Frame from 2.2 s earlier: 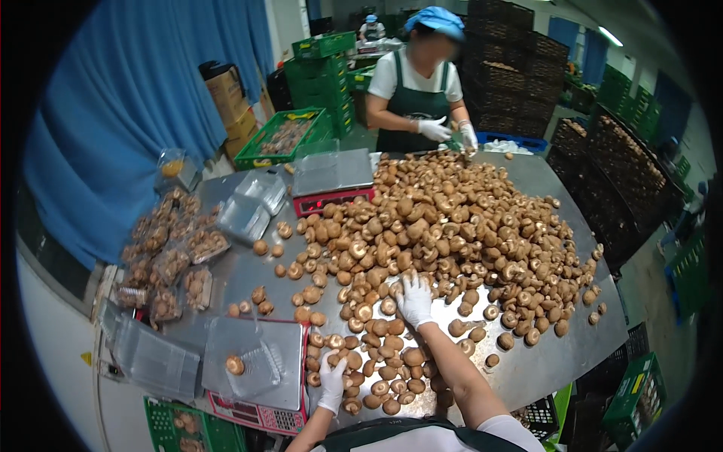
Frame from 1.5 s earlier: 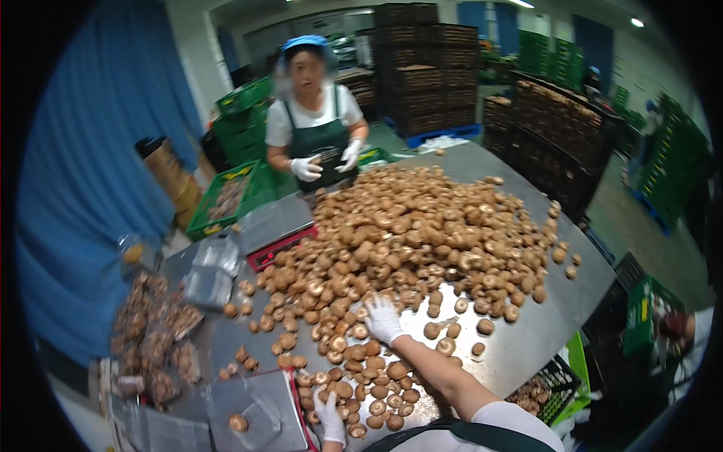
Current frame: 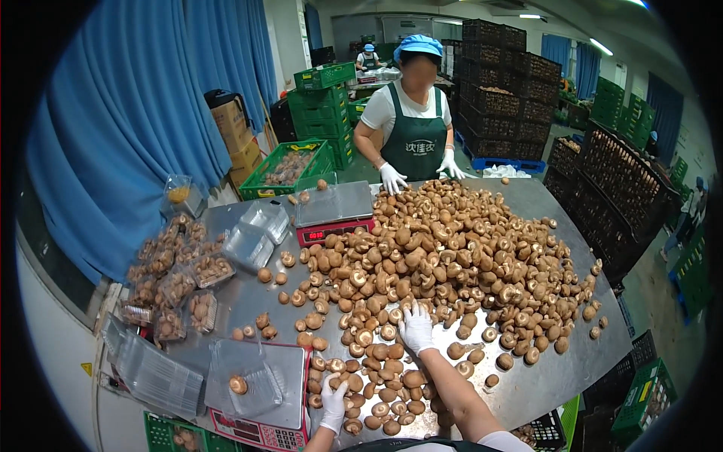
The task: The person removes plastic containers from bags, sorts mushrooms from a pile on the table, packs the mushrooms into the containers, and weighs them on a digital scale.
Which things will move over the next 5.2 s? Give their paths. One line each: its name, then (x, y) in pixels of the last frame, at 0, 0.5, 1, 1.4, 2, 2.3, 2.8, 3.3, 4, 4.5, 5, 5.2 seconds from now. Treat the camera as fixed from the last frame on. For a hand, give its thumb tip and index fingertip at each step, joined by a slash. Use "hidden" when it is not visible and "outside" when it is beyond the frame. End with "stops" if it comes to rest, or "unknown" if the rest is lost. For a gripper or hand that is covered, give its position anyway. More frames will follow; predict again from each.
round brown mushroom: hidden hidden hidden hidden (343, 415) (344, 407) (364, 400) (370, 389) (372, 405) (374, 404) (367, 406) (367, 407)
brown mushroom with pale underside: hidden hidden hidden hidden (336, 396) (345, 385) (368, 380) (365, 365) (377, 385) (376, 381) (378, 387) (378, 389)
brown shiitake mushroom: hidden hidden hidden hidden hidden (410, 308) (384, 321) (381, 369) (390, 346) (377, 361) (406, 360) (418, 355)
left hand: (345, 383)/(339, 376) (346, 384)/(339, 376) (347, 383)/(340, 375) (347, 386)/(341, 378) (339, 396)/(338, 385) (343, 392)/(345, 372) (364, 382)/(371, 366) (358, 359)/(380, 353) (369, 369)/(392, 363) (367, 366)/(383, 361) (363, 371)/(389, 377) (367, 377)/(385, 379)
right hand: (399, 322)/(407, 307) (399, 322)/(406, 307) (400, 321)/(407, 306) (386, 315)/(396, 300) (405, 363)/(407, 352) (403, 316)/(404, 306) (378, 329)/(384, 317) (381, 380)/(375, 354) (396, 360)/(391, 346) (380, 393)/(377, 364) (413, 356)/(406, 357) (416, 357)/(418, 352)

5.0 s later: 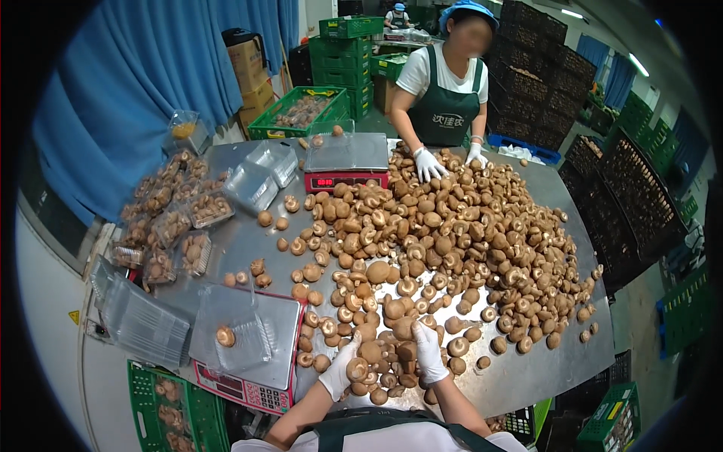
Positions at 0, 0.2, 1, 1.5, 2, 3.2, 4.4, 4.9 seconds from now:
round brown mushroom: (357, 370) (357, 371) (371, 377) (321, 367) (248, 354) stops
brown mushroom with pale underside: (371, 351) (371, 354) (380, 360) (330, 335) (254, 329) stops
brown shiitake mushroom: hidden hidden hidden hidden hidden (322, 337) (367, 342) (366, 350)
left hand: (357, 332)/(382, 342) (361, 339)/(378, 343) (369, 340)/(383, 336) (317, 331)/(331, 324) (241, 331)/(237, 314) (325, 351)/(316, 327) (369, 356)/(363, 332) (369, 360)/(365, 340)
right hand: (413, 325)/(405, 324) (414, 326)/(416, 320) (386, 347)/(387, 323) (411, 335)/(409, 323) (406, 339)/(402, 331) (362, 356)/(361, 327) (373, 347)/(373, 327) (374, 352)/(370, 333)

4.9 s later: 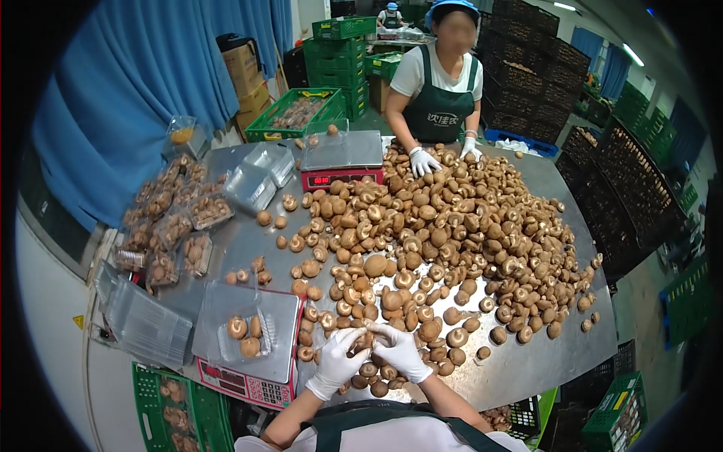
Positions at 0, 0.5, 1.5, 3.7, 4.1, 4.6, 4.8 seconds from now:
stemmed brown mushroom: hidden hidden hidden hidden (417, 247) (424, 295) (421, 309)
left hand: (368, 351)/(363, 331) (371, 351)/(366, 330) (376, 343)/(370, 320) (379, 350)/(373, 331) (378, 352)/(373, 332) (376, 347)/(368, 326) (381, 339)/(372, 319)
right hand: (372, 344)/(368, 325) (382, 341)/(375, 331) (409, 334)/(404, 327) (471, 253)/(459, 256) (410, 252)/(416, 243) (429, 272)/(417, 270) (427, 280)/(409, 276)

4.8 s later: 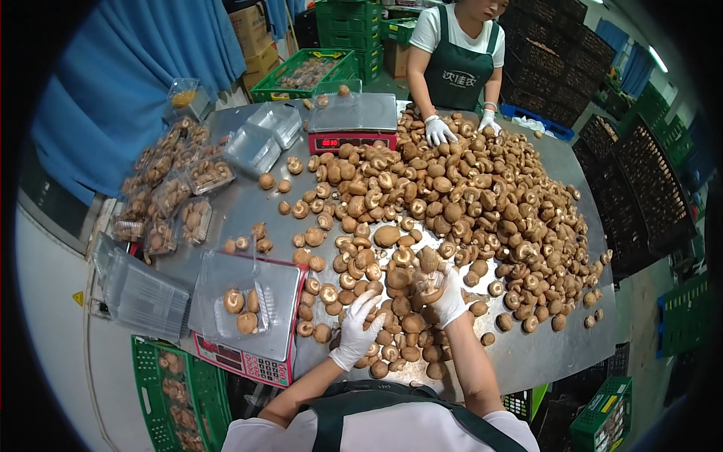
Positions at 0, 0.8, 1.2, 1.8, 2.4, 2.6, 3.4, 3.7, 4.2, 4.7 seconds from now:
large shiitake mushroom: hidden (452, 217) (488, 275) (458, 322) (456, 324) (439, 325) (415, 329) (413, 322) stops
dark brown mushroom: hidden hidden hidden (410, 352) (396, 333) (383, 322) (384, 336) (372, 330) (376, 326) (357, 344)
oval brown mushroom: hidden hidden hidden hidden (402, 377) (402, 377) (402, 377) (399, 376) (403, 360) (412, 357)
left hand: (385, 318)/(378, 296) (393, 364)/(405, 365) (408, 374)/(412, 362) (414, 366)/(414, 362) (412, 338)/(412, 333) (394, 322)/(397, 318) (387, 336)/(392, 324) (372, 335)/(376, 320) (364, 327)/(378, 320) (347, 310)/(373, 311)
right hand: (438, 257)/(420, 252) (446, 223)/(457, 207) (502, 273)/(488, 267) (475, 315)/(455, 314) (474, 317)/(453, 315) (453, 319)/(432, 318) (407, 345)/(421, 315) (409, 377)/(417, 366) (406, 373)/(412, 353) (407, 364)/(412, 348)

